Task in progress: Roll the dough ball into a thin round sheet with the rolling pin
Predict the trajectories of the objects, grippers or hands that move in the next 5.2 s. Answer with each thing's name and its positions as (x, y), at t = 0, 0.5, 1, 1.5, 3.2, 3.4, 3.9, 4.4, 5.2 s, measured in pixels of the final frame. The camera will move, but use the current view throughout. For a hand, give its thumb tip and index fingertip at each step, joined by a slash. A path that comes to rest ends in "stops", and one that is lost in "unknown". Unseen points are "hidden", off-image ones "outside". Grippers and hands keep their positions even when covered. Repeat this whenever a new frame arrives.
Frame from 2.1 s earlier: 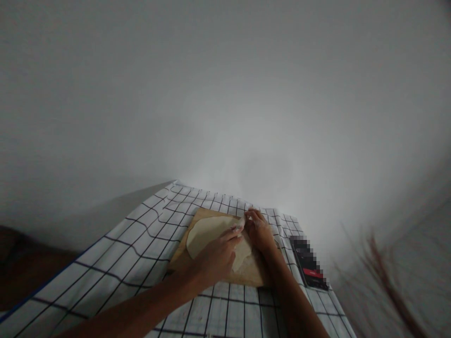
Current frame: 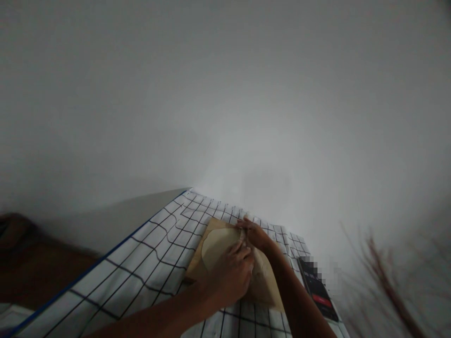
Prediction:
wooden rolling pin: (244, 238) (247, 238) (243, 236) (238, 231) (237, 247) (235, 249) (238, 267) (235, 251) (236, 240)
left hand: (254, 269)/(257, 268) (244, 262)/(254, 247) (230, 243)/(246, 235) (218, 223)/(227, 226) unknown
right hand: (245, 229)/(236, 226) (247, 226)/(242, 232) (257, 228)/(253, 234) (258, 228)/(254, 233) (257, 247)/(251, 248) (258, 247)/(250, 247) (257, 248)/(250, 249) (258, 248)/(251, 251) (256, 251)/(251, 250)

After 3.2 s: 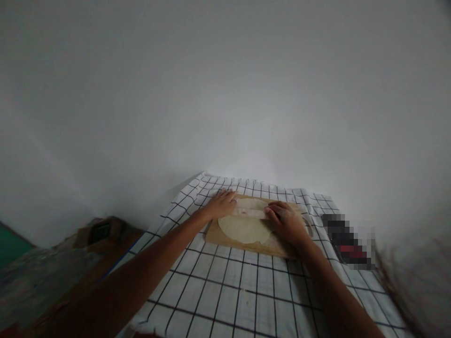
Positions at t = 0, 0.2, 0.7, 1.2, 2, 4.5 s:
wooden rolling pin: (249, 212) (250, 215) (251, 228) (249, 216) (250, 208) (255, 210)

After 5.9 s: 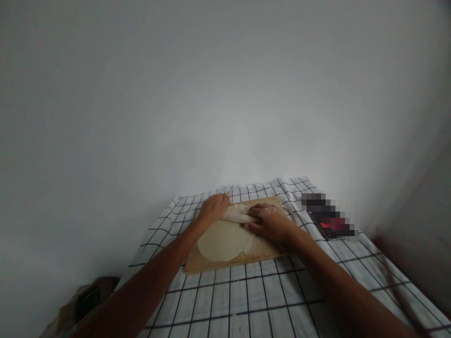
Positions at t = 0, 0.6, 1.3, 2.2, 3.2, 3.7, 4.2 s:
wooden rolling pin: (237, 217) (245, 206) (247, 204) (236, 219) (238, 226) (242, 229) (243, 235)
left hand: (230, 196)/(229, 203) (235, 192)/(236, 201) (235, 197)/(237, 199) (218, 228)/(223, 214) (221, 240)/(227, 229) (229, 246)/(234, 234) (237, 254)/(241, 237)
right hand: (246, 225)/(247, 216) (255, 206)/(258, 208) (258, 206)/(258, 205) (251, 225)/(251, 213) (253, 227)/(252, 215) (252, 232)/(250, 218) (249, 232)/(249, 221)

